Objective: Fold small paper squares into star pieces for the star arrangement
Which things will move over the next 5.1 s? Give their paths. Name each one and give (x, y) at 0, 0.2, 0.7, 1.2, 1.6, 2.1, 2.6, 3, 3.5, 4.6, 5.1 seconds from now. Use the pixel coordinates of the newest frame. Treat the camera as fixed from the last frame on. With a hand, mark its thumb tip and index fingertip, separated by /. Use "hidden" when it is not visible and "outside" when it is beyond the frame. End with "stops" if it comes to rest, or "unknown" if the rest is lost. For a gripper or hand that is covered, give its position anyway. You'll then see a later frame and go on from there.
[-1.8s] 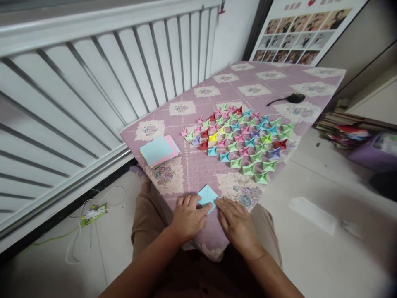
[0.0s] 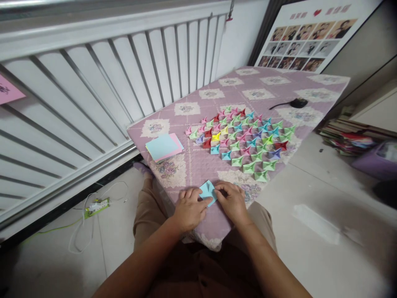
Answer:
left hand: (205, 210)/(213, 199) (205, 209)/(213, 199) (205, 210)/(213, 199) (205, 209)/(209, 199) (205, 209)/(211, 195) (206, 209)/(211, 196) (205, 210)/(212, 199) (204, 213)/(211, 203) (205, 214)/(207, 206) (205, 218)/(210, 202) (204, 218)/(210, 202)
right hand: (216, 190)/(215, 190) (217, 190)/(215, 189) (215, 192)/(214, 194) (214, 196)/(213, 198) (216, 199)/(212, 196) (215, 198)/(211, 196) (217, 202)/(211, 195) (218, 202)/(212, 194) (205, 215)/(202, 198) (219, 209)/(217, 198) (210, 191)/(220, 173)

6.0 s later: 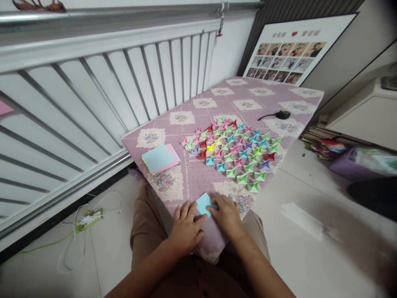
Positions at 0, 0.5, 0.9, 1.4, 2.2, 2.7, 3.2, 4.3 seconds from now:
left hand: (203, 233)/(207, 216) (200, 207)/(197, 200) (200, 207)/(198, 200) (200, 208)/(200, 200) (198, 204)/(199, 204) (197, 205)/(197, 206) (197, 216)/(197, 216) (196, 209)/(192, 212)
right hand: (210, 207)/(213, 204) (210, 206)/(213, 199) (210, 207)/(213, 200) (210, 207)/(212, 199) (208, 206)/(206, 206) (207, 206)/(206, 205) (209, 215)/(205, 214) (210, 209)/(215, 213)

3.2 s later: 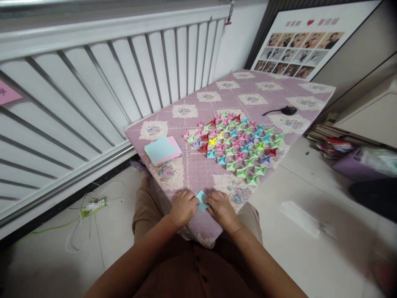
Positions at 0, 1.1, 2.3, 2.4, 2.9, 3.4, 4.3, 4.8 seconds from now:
left hand: (197, 205)/(197, 205) (196, 199)/(192, 201) (196, 198)/(191, 199) (196, 198)/(191, 199) (196, 198)/(191, 199) (194, 201)/(193, 200) (197, 211)/(202, 202) (197, 210)/(202, 202)
right hand: (208, 205)/(204, 203) (209, 199)/(213, 203) (212, 196)/(214, 200) (213, 195)/(213, 197) (203, 206)/(198, 201) (201, 209)/(196, 201) (215, 209)/(210, 203) (204, 194)/(211, 177)

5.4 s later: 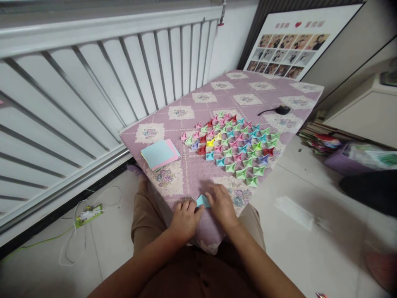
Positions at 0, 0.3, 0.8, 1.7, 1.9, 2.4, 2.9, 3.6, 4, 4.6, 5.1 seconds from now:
light blue folded paper square: (202, 201) (200, 200) (199, 202) (202, 202) (203, 201) (201, 201) (200, 199) (199, 198) (204, 207) (203, 214) (202, 214)
left hand: (197, 215)/(203, 207) (196, 215)/(200, 207) (187, 218)/(192, 208) (197, 206)/(197, 206) (198, 207)/(197, 206) (198, 208)/(198, 205) (196, 198)/(199, 200) (198, 201)/(197, 204) (201, 207)/(198, 209) (198, 212)/(196, 212) (197, 213)/(196, 213)
right hand: (207, 193)/(207, 188) (202, 203)/(201, 206) (204, 204)/(205, 205) (210, 203)/(209, 204) (208, 207)/(206, 203) (206, 206)/(203, 201) (204, 200)/(204, 202) (202, 199)/(204, 206) (208, 202)/(207, 208) (206, 209)/(204, 211) (205, 211)/(204, 212)

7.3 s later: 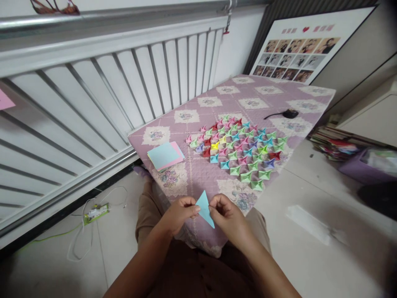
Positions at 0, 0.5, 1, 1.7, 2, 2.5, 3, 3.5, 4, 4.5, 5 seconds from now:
light blue folded paper square: (205, 208) (204, 207) (202, 208) (205, 205) (203, 207) (211, 215) (209, 208) (210, 199) (214, 202) stops
left hand: (201, 208)/(196, 212) (199, 203)/(198, 210) (198, 201)/(198, 204) (203, 203)/(205, 202) (194, 198)/(198, 193) (206, 213)/(202, 213) (205, 208)/(199, 208) (205, 202)/(205, 196) (205, 204)/(207, 205) (205, 206)/(206, 208) (205, 207)/(205, 210)
right hand: (209, 207)/(212, 209) (210, 207)/(205, 207) (211, 215)/(199, 209) (209, 212)/(204, 212) (210, 213)/(209, 217) (215, 215)/(214, 222) (214, 207)/(214, 213) (212, 203)/(213, 208) (207, 208)/(207, 211) (209, 204)/(209, 208) (208, 202)/(207, 201)

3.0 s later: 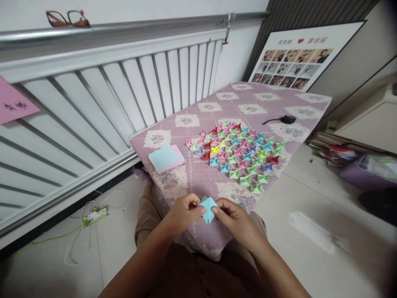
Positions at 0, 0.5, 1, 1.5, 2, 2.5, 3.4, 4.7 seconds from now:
light blue folded paper square: (208, 209) (210, 200) (213, 203) (214, 201) (213, 201) (211, 202) (209, 206) (208, 209)
left hand: (204, 209)/(199, 209) (205, 203)/(204, 198) (204, 205)/(206, 206) (204, 207)/(206, 209) (205, 209)/(204, 211) (205, 209)/(205, 211) (204, 210)/(202, 215) (201, 209)/(203, 208)
right hand: (213, 207)/(213, 214) (211, 204)/(212, 209) (206, 209)/(206, 212) (208, 205)/(208, 209) (207, 203)/(207, 202) (211, 200)/(213, 207) (213, 199)/(216, 204) (211, 203)/(214, 208)

